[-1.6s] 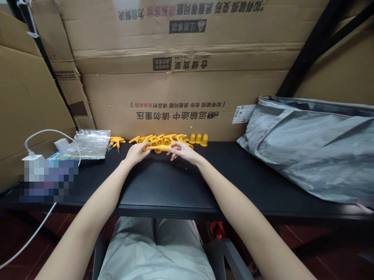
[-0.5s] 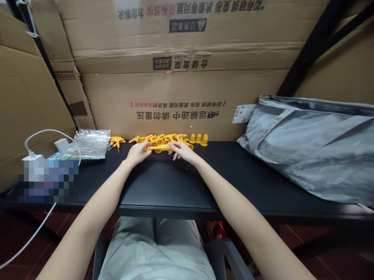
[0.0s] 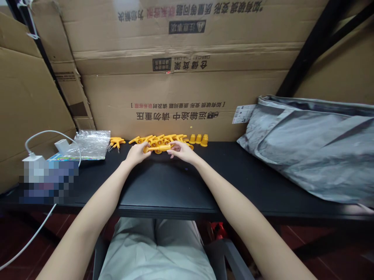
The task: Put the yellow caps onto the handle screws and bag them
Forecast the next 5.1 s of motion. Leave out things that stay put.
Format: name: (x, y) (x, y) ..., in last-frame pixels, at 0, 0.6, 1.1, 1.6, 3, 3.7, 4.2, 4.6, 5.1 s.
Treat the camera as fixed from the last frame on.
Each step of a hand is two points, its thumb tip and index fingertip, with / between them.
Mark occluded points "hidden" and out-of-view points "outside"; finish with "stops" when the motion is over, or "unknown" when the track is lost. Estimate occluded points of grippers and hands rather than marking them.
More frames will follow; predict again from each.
yellow T-handle corkscrew: (150, 149) (150, 148) (151, 149) (151, 149) (148, 135) hidden hidden hidden hidden
yellow plastic cap: (165, 147) (167, 148) (165, 148) (165, 148) (159, 138) hidden hidden hidden hidden
yellow T-handle corkscrew: hidden hidden hidden hidden hidden (116, 144) (116, 141) (133, 142) (134, 156)
left hand: (150, 152)/(150, 148) (151, 151)/(151, 148) (151, 152)/(151, 148) (152, 152)/(151, 148) (134, 144)/(131, 137) (127, 152)/(123, 150) (121, 142)/(123, 141) (138, 145)/(138, 146) (146, 157)/(148, 157)
right hand: (165, 152)/(167, 146) (169, 140)/(170, 153) (165, 146)/(168, 150) (167, 142)/(169, 150) (149, 142)/(147, 136) (163, 147)/(160, 138) (174, 149)/(171, 142) (175, 147)/(172, 142) (190, 141)/(185, 138)

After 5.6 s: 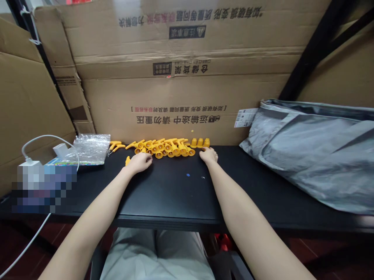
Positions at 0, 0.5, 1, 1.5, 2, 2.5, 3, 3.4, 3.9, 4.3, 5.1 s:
yellow T-handle corkscrew: (134, 161) (140, 159) (138, 161) (147, 157) (149, 156) (151, 155) stops
yellow plastic cap: hidden (213, 142) (203, 130) (184, 143) (173, 153) (168, 154) stops
left hand: (150, 161)/(152, 163) (142, 158)/(143, 161) (134, 162)/(133, 160) (143, 160)/(145, 157) (145, 158)/(147, 155) (149, 158)/(151, 155) (149, 158)/(151, 154) (148, 156)/(149, 151) stops
right hand: (201, 152)/(202, 148) (207, 144)/(209, 141) (200, 130)/(200, 125) (182, 148)/(182, 142) (178, 156)/(173, 151) (172, 156)/(166, 152) (168, 157)/(164, 153) (168, 160)/(167, 152) (167, 148)/(167, 152) (168, 149)/(170, 155) (170, 143)/(175, 158)

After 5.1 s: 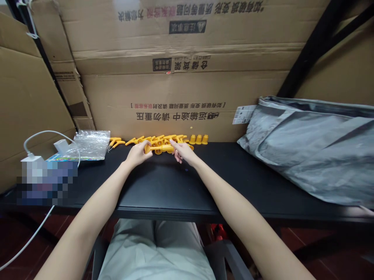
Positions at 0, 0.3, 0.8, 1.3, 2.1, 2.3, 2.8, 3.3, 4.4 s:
yellow T-handle corkscrew: (151, 149) (150, 148) (150, 149) (151, 149) (151, 149) (151, 149) (151, 149) (151, 150) (179, 131)
yellow plastic cap: (167, 148) (166, 147) (166, 148) (166, 148) (166, 149) (167, 150) (167, 150) (166, 150) (191, 136)
right hand: (169, 139)/(174, 153) (166, 151)/(168, 145) (165, 144)/(172, 153) (165, 152)/(169, 149) (165, 143)/(171, 154) (167, 141)/(171, 152) (167, 143)/(168, 153) (164, 153)/(169, 153) (184, 134)/(192, 135)

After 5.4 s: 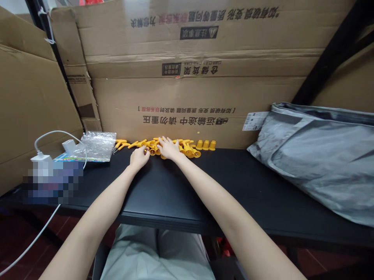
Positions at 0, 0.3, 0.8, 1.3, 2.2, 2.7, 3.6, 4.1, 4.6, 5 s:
yellow T-handle corkscrew: hidden hidden (120, 145) (121, 147) (134, 146) (136, 157) (148, 164) (155, 164) (155, 163) (154, 155)
yellow plastic cap: (199, 145) (199, 145) (199, 145) (199, 145) (199, 145) (201, 145) (200, 144) (200, 144) (208, 137) (188, 143)
left hand: (147, 152)/(149, 152) (144, 150)/(145, 149) (126, 155)/(122, 150) (123, 154)/(122, 150) (139, 154)/(142, 153) (139, 154)/(139, 153) (143, 164)/(144, 163) (151, 167)/(150, 165) (152, 166)/(151, 164) (152, 159)/(152, 154)
right hand: (158, 145)/(158, 138) (168, 149)/(166, 140) (188, 152)/(185, 148) (186, 154)/(183, 149) (186, 153)/(183, 149) (203, 147)/(199, 144) (202, 149)/(197, 147) (196, 145)/(194, 144) (202, 137)/(206, 134) (188, 148)/(187, 142)

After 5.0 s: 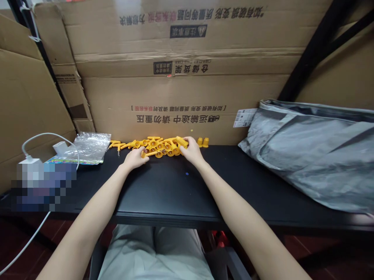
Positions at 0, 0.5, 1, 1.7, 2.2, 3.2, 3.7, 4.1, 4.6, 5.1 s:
yellow plastic cap: (182, 142) (172, 150) (167, 151) (166, 152) (168, 152) (168, 152) (165, 150) stops
right hand: (181, 146)/(181, 140) (178, 152)/(170, 146) (170, 154)/(162, 149) (168, 155)/(170, 152) (172, 143)/(171, 158) (169, 146)/(172, 157) (168, 154)/(167, 142) (168, 152)/(166, 145) (168, 153)/(165, 146) (167, 151)/(166, 149)

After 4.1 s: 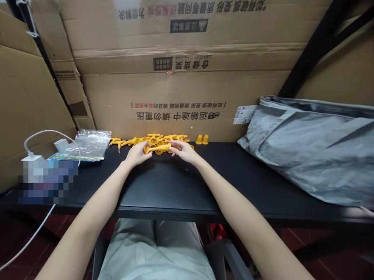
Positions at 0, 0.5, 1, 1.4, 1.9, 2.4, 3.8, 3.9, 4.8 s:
left hand: (151, 153)/(150, 147) (152, 152)/(150, 148) (153, 153)/(150, 148) (154, 154)/(151, 148) (154, 154)/(151, 147) (154, 154)/(151, 146) (130, 152)/(126, 151) (130, 152)/(126, 151) (133, 153)/(132, 153)
right hand: (168, 149)/(166, 142) (168, 149)/(165, 142) (167, 147)/(166, 145) (167, 143)/(172, 153) (167, 150)/(167, 145) (167, 150)/(168, 145) (163, 145)/(158, 135) (163, 146)/(158, 135) (207, 142)/(205, 135)

